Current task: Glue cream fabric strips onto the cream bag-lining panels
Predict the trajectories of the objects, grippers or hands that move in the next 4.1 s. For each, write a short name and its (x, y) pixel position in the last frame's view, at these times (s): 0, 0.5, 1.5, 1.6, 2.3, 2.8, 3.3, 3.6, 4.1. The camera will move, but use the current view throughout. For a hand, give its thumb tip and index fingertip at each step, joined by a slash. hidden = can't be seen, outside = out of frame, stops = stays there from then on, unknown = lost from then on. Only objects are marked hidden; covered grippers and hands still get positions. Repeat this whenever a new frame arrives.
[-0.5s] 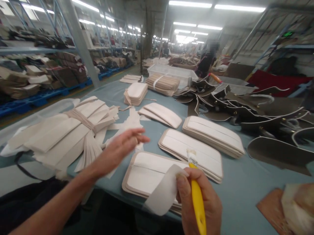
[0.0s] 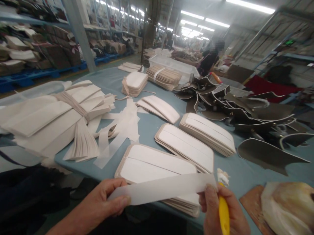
yellow-handled glue brush: (224, 206) (220, 208) (148, 158) (148, 157) (146, 155) (147, 155) (148, 154) (147, 156) (191, 164)
cream fabric strip: (164, 188) (164, 199) (152, 172) (151, 171) (151, 171) (153, 171) (157, 172) (159, 173) (156, 170)
left hand: (131, 196)/(129, 201) (141, 208)/(135, 218) (121, 168)/(123, 167) (120, 170)/(122, 168) (117, 175)/(121, 174) (120, 162)/(124, 158) (127, 159)/(132, 155) (128, 160)/(134, 157) (129, 161)/(134, 158)
right hand: (209, 184)/(206, 191) (183, 206)/(184, 206) (139, 158)/(141, 163) (139, 158)/(142, 162) (139, 156)/(142, 159) (140, 157)/(142, 158) (141, 157)/(142, 157) (141, 156)/(142, 156) (178, 159)/(184, 167)

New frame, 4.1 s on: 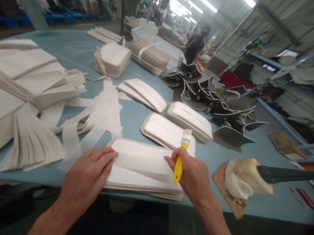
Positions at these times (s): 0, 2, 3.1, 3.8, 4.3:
yellow-handled glue brush: (181, 158) (206, 170) (182, 173) stops
left hand: (110, 162)/(116, 156) (110, 163)/(114, 155) (137, 194)/(130, 163) (115, 184)/(106, 156) (104, 192)/(101, 166)
right hand: (168, 154)/(174, 161) (191, 166)/(192, 167) (169, 175)/(170, 173) (167, 174)/(170, 171) (166, 174)/(169, 172)

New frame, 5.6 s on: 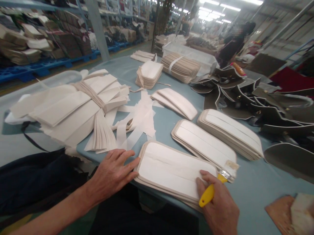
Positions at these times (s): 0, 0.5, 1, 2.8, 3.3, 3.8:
yellow-handled glue brush: (216, 186) (217, 185) (217, 185) (221, 206) (220, 205) (261, 193)
left hand: (136, 169)/(140, 160) (138, 160)/(135, 157) (138, 148)/(135, 147) unknown
right hand: (200, 181)/(204, 178) (201, 180)/(203, 177) (202, 180)/(203, 177) (204, 196)/(206, 193) (194, 198)/(199, 200) (242, 182)/(246, 181)

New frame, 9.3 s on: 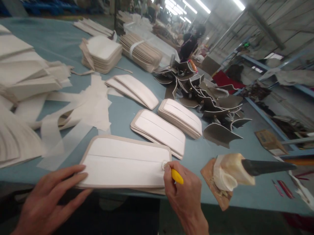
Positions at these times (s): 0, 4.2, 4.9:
yellow-handled glue brush: (173, 172) (130, 203) (121, 191)
cream fabric strip: hidden (95, 233) (81, 209)
left hand: (82, 184)/(84, 176) outside (92, 210)/(95, 214)
right hand: (170, 166)/(167, 173) outside/(107, 229) (98, 203)/(107, 202)

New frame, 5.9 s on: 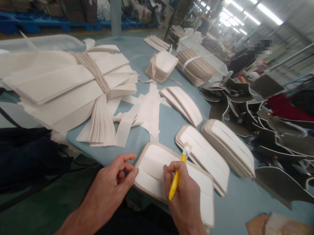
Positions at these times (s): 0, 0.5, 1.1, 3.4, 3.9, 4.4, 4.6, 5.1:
yellow-handled glue brush: (180, 172) (178, 170) (178, 169) (247, 202) (232, 197) stops
cream fabric strip: (164, 175) (166, 177) (170, 178) (191, 181) (180, 178) stops
left hand: (134, 169)/(133, 159) (129, 176)/(132, 171) (136, 177)/(143, 170) unknown
right hand: (170, 170)/(169, 175) (170, 166)/(168, 172) (171, 166)/(168, 171) (229, 194)/(228, 199) (220, 190)/(218, 194) stops

